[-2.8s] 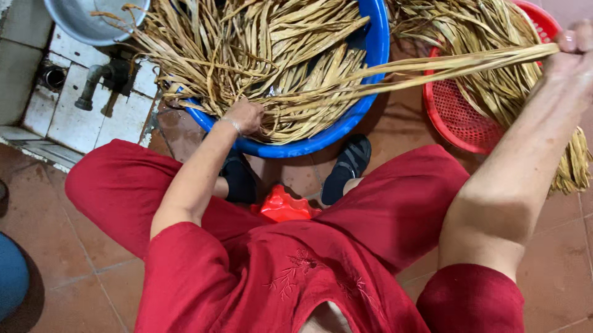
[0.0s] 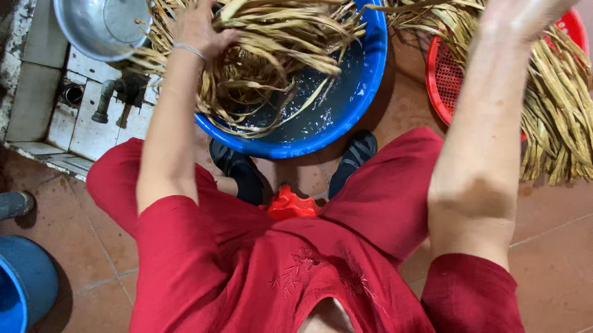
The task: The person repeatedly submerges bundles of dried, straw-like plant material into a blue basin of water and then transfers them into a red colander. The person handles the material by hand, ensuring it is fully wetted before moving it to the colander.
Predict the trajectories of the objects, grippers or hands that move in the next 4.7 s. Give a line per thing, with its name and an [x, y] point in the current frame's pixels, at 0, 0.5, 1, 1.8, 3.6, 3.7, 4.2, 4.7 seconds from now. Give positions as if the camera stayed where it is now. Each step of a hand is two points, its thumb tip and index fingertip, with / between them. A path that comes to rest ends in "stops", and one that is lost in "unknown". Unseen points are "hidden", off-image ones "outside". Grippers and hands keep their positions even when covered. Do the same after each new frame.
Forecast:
thick bundle of dried plant strips: hidden hidden [388, 5] outside hidden [421, 34] [391, 41] [388, 8]
left hand: [237, 37]/[224, 5] [323, 98]/[317, 89] [276, 57]/[274, 57] outside [274, 122]/[279, 116] [280, 112]/[286, 104] [281, 94]/[279, 93] [345, 32]/[351, 41]

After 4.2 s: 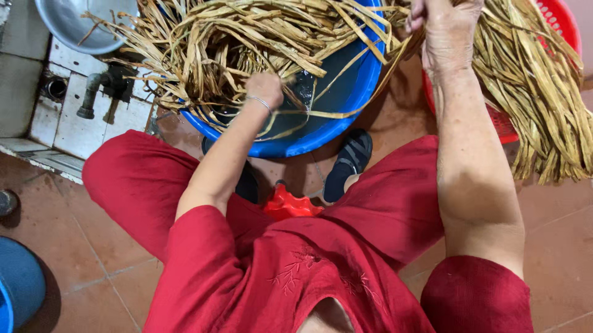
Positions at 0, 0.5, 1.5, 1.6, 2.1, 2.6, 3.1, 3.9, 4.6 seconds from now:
thick bundle of dried plant strips: [397, 37] [394, 2] [441, 22] [439, 24] [452, 34] [435, 41] [413, 38] [315, 11] [310, 7]
left hand: [277, 90]/[276, 89] [348, 27]/[354, 37] [375, 85]/[369, 84] [372, 89]/[366, 88] [321, 133]/[316, 132] [279, 117]/[282, 110] [299, 81]/[306, 70] [283, 37]/[283, 47] [297, 3]/[302, 12]
right hand: outside outside outside outside outside outside [427, 4]/[417, 2] outside outside

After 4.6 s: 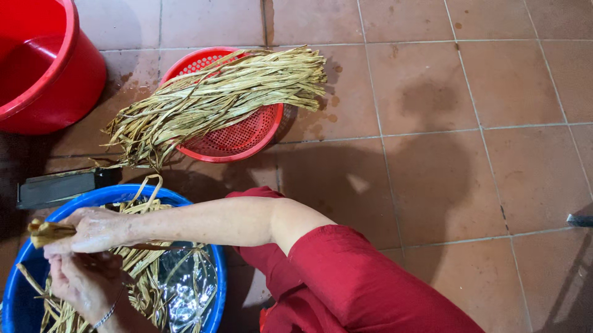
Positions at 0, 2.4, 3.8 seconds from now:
thick bundle of dried plant strips: [74, 242] [205, 128] [106, 172]
left hand: [65, 252]/[77, 248] [187, 308]/[184, 306] [96, 189]/[111, 186]

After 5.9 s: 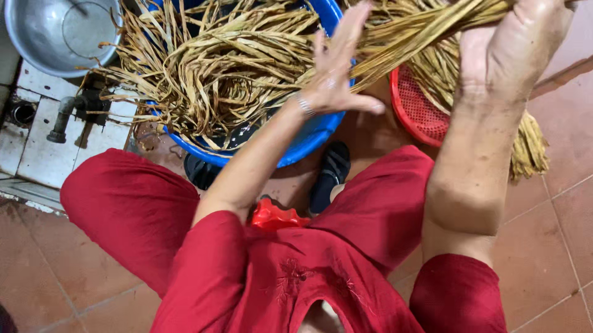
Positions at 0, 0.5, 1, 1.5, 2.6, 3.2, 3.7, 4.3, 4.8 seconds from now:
thick bundle of dried plant strips: [412, 39] [371, 41] [293, 64] [277, 102] [342, 9] [394, 104] [461, 86] [465, 99] [465, 99]
left hand: [375, 111]/[355, 20] [294, 82]/[295, 78] [240, 91]/[240, 81] [250, 110]/[256, 94] [326, 50]/[322, 40] [258, 69]/[251, 57] [350, 45]/outside [278, 112]/[278, 97] [270, 128]/[268, 119]

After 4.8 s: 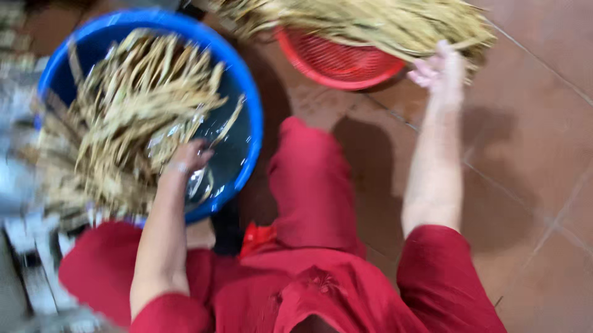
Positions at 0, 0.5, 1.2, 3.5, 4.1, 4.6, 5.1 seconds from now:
thin bundle of dried plant strips: hidden hidden [213, 80] [264, 61] [270, 65] [245, 76] [223, 50]
left hand: [213, 152]/[209, 144] [224, 123]/[210, 108] [221, 97]/[223, 93] [184, 168]/[183, 165] [204, 99]/[199, 92] [190, 43]/[187, 36] [217, 2]/[226, 8]
right hand: [444, 37]/[438, 39] [224, 16]/[225, 25] [188, 55]/[196, 63] outside outside [198, 12]/[200, 8] outside

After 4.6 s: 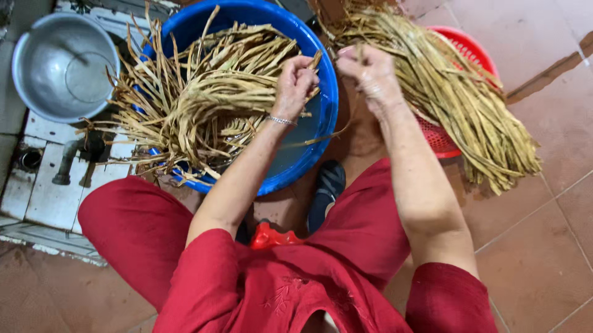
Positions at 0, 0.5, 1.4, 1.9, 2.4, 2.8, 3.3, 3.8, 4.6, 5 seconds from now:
thin bundle of dried plant strips: [347, 116] [339, 89] [361, 108] [349, 112] [355, 113] [333, 108] [331, 115] [330, 92] [380, 96] [368, 112]
left hand: [312, 70]/[312, 63] [355, 56]/[355, 61] [323, 142]/[320, 140] [260, 155]/[256, 153] [243, 164]/[242, 162] [273, 112]/[268, 105] [295, 103]/[298, 103] [319, 82]/[323, 89] [355, 128]/[349, 131] [304, 158]/[301, 159]
right hand: [344, 57]/[345, 55] [367, 33]/[354, 39] [472, 36]/[461, 34] [501, 43]/[495, 44] [492, 40]/[487, 40] [351, 52]/[354, 54] [324, 65]/[323, 68] [320, 68]/[320, 69] [451, 28]/[438, 34] [499, 40]/[483, 43]

